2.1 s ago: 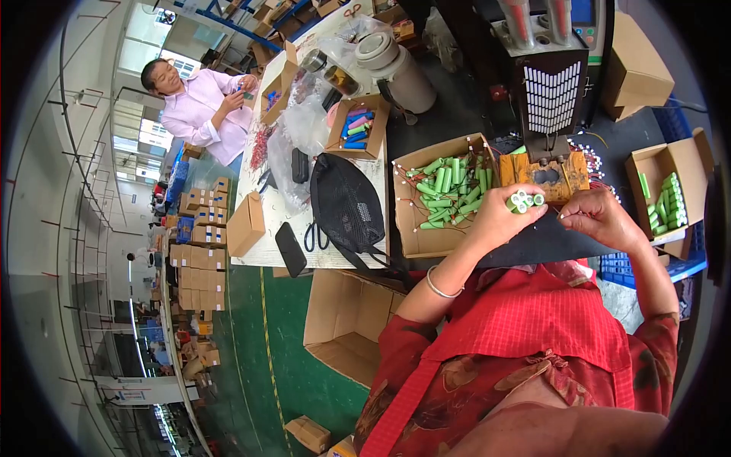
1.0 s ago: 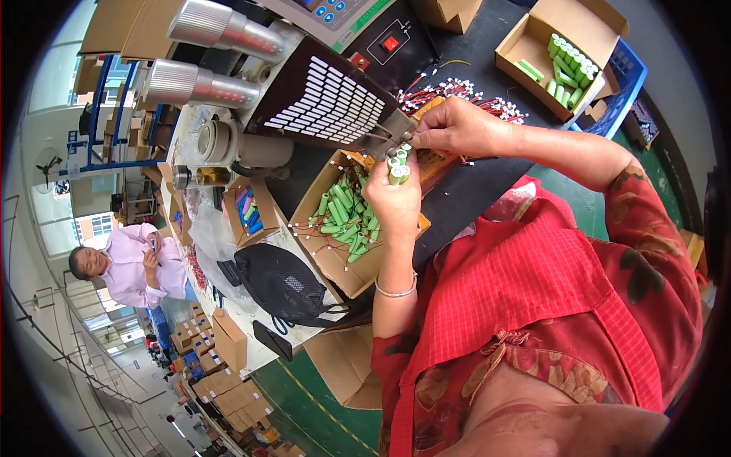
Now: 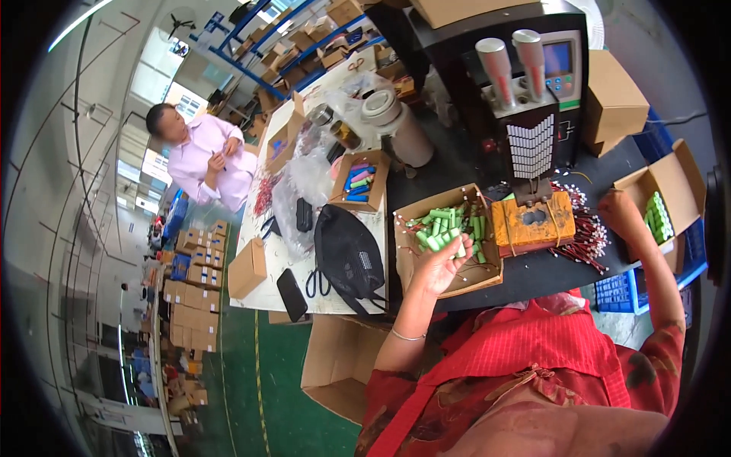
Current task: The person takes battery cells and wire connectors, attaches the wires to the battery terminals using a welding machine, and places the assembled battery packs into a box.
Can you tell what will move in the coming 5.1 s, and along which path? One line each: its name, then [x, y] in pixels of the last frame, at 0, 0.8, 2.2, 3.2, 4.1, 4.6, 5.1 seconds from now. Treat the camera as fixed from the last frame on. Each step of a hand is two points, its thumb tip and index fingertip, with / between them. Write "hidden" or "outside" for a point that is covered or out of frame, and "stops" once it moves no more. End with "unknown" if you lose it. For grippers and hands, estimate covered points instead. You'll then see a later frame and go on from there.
bunch of green battery cells: [445, 241] [511, 233] [499, 219] [459, 213] [510, 226] [515, 220] [515, 214]
red and black connector wire: hidden [553, 252] [550, 220] hidden hidden hidden hidden
red and black connector wire: hidden hidden hidden [573, 189] [569, 245] [547, 227] [544, 220]
left hand: [455, 243]/[457, 232] [534, 236]/[529, 221] [521, 222]/[515, 209] [483, 209]/[468, 189] [527, 229]/[523, 211] [528, 222]/[524, 206] [527, 214]/[523, 207]
right hand: [603, 211]/[603, 210] [551, 254]/[549, 247] [552, 225]/[554, 217] [582, 200]/[581, 193] [582, 253]/[585, 253] [547, 216]/[545, 225] [540, 208]/[540, 217]

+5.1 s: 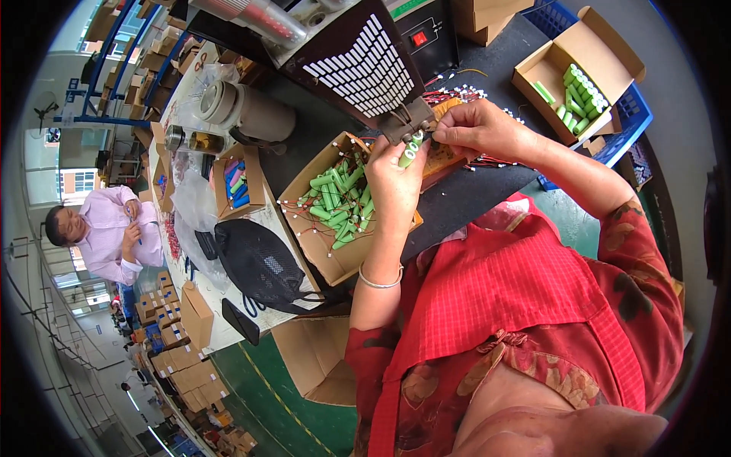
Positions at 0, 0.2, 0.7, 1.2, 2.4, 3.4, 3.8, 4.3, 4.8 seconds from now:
bunch of green battery cells: [410, 151] [404, 160] [402, 155] [406, 150] [413, 170] [412, 151] [413, 150] [402, 161] [409, 149]
red and black connector wire: [448, 146] [448, 146] [434, 138] [431, 134] hidden hidden hidden hidden hidden
red and black connector wire: hidden hidden hidden hidden [519, 84] [448, 148] [446, 151] [442, 151] [434, 132]
left hand: [424, 146]/[417, 139] [423, 154]/[415, 145] [418, 150]/[413, 144] [420, 146]/[413, 138] [433, 169]/[422, 148] [426, 147]/[415, 138] [423, 144]/[416, 138] [421, 166]/[412, 144] [418, 147]/[412, 138]
right hand: [438, 135]/[441, 144] [460, 141]/[460, 147] [447, 139]/[443, 137] [440, 132]/[435, 131] [544, 93]/[537, 94] [444, 138]/[447, 149] [439, 143]/[440, 152] [455, 147]/[453, 155] [431, 133]/[439, 147]

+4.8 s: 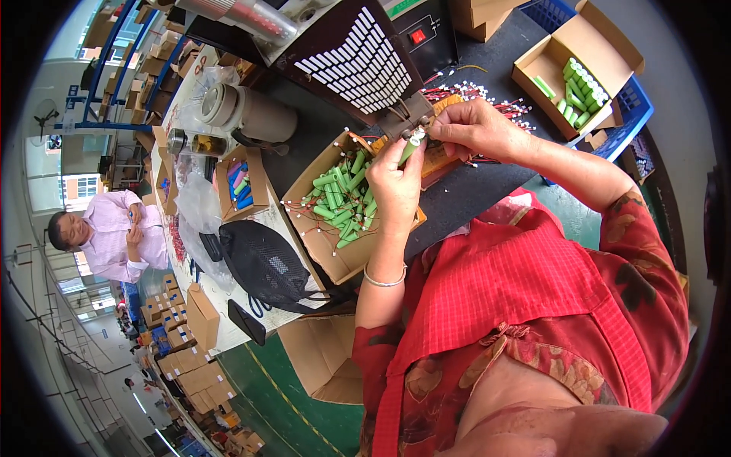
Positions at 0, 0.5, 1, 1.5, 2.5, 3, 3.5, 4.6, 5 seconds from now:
bunch of green battery cells: [410, 146] [328, 181] [357, 192] [422, 152] [416, 137] [411, 145] [414, 137] hidden hidden
bunch of green battery cells: [584, 87] [584, 87] [584, 87] [584, 87] [584, 87] [584, 87] [584, 87] [559, 95] [566, 115]
red and black connector wire: hidden hidden [504, 103] [491, 166] [442, 141] [440, 147] [431, 133] hidden hidden
left hand: [419, 144]/[413, 135] [338, 173]/[327, 162] [375, 189]/[363, 173] [439, 156]/[429, 138] [421, 146]/[415, 136] [420, 156]/[403, 135] [417, 146]/[409, 130] [572, 132]/[565, 116] [575, 139]/[573, 116]
right hand: [431, 130]/[440, 144] [496, 87]/[491, 84] [511, 104]/[513, 101] [513, 177]/[517, 173] [448, 148]/[450, 148] [451, 157]/[446, 148] [435, 140]/[433, 135] [554, 66]/[564, 64] [558, 113]/[555, 110]

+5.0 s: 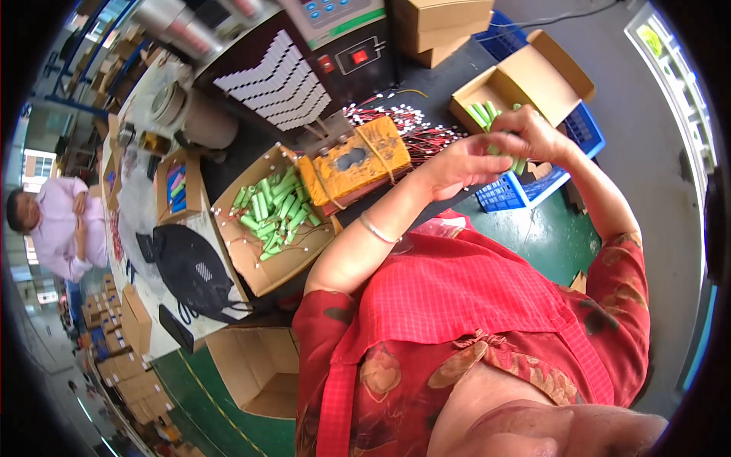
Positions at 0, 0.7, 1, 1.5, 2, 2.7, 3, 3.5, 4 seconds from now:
bunch of green battery cells: [503, 143] [448, 235] [439, 253] [375, 234] [354, 226] [332, 167] [331, 169] [321, 202] [319, 181]
red and black connector wire: hidden hidden hidden [442, 166] [389, 213] [372, 162] [368, 159] [359, 194] [375, 158]
left hand: [509, 167]/[511, 145] [466, 250]/[469, 234] [450, 265]/[456, 251] [391, 229]/[390, 213] [375, 215]/[373, 197] [352, 162]/[340, 153] [347, 162]/[336, 158] [335, 192]/[334, 174] [343, 180]/[333, 163]
right hand: [496, 141]/[494, 138] [453, 146]/[450, 142] [450, 152]/[454, 150] [455, 165]/[453, 171] [397, 220]/[389, 215] [363, 151]/[371, 166] [354, 152]/[363, 165] [382, 212]/[375, 197] [386, 164]/[377, 152]

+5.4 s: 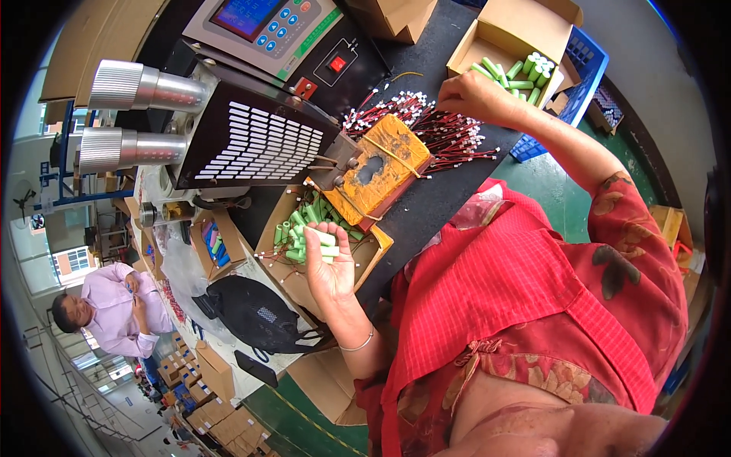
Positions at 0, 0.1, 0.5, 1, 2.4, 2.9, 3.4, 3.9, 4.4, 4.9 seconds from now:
bunch of green battery cells: [323, 244] [327, 235] [347, 196] [357, 181] [354, 189] [272, 252] [324, 240] [371, 201] [362, 201] [356, 183]
red and black connector wire: hidden [434, 99] [415, 127] [384, 164] [372, 168] hidden hidden hidden hidden hidden
red and black connector wire: hidden hidden hidden hidden hidden hidden [466, 124] [437, 161] [402, 176] [388, 170]
left hand: [306, 234]/[309, 223] [323, 223]/[319, 213] [365, 184]/[349, 181] [370, 172]/[355, 165] [363, 174]/[354, 173] [283, 240]/[269, 228] [329, 228]/[329, 212] [398, 187]/[383, 168] [384, 185]/[370, 175] [369, 173]/[357, 170]
right hand: [444, 109]/[447, 106] [441, 95]/[440, 91] [418, 117]/[420, 119] [377, 161]/[385, 163] [394, 172]/[381, 170] [469, 123]/[464, 117] [472, 125]/[476, 117] [459, 162]/[464, 159] [400, 171]/[405, 173] [376, 168]/[387, 171]

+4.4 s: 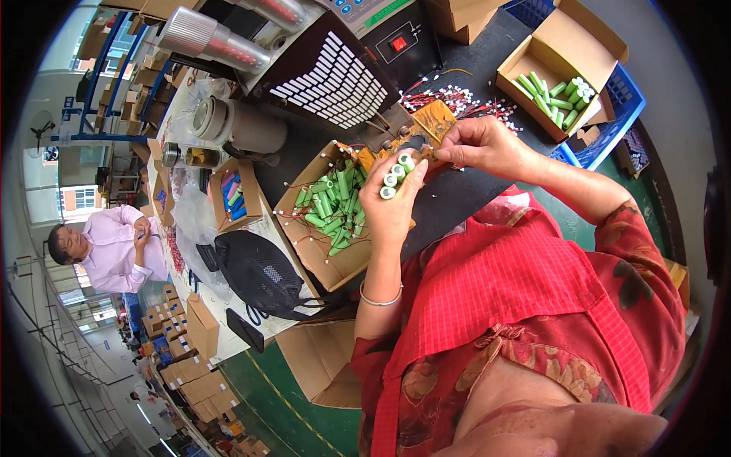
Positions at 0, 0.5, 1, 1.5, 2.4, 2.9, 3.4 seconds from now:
bunch of green battery cells: [396, 176] [392, 159] [379, 177] [392, 160] [338, 197] [383, 175] [396, 157]
red and black connector wire: [440, 159] [426, 151] [428, 177] [416, 147] hidden hidden hidden
red and black connector wire: hidden hidden hidden hidden hidden [476, 116] [441, 152]
left hand: [420, 165]/[408, 153] [406, 152]/[396, 147] [400, 176]/[395, 157] [402, 152]/[395, 153] [345, 191]/[335, 179] [396, 168]/[382, 152] [408, 152]/[396, 142]
right hand: [440, 153]/[442, 158] [417, 147]/[425, 153] [451, 183]/[445, 180] [420, 148]/[418, 149] [496, 93]/[502, 92] [473, 100]/[473, 104] [437, 150]/[442, 156]

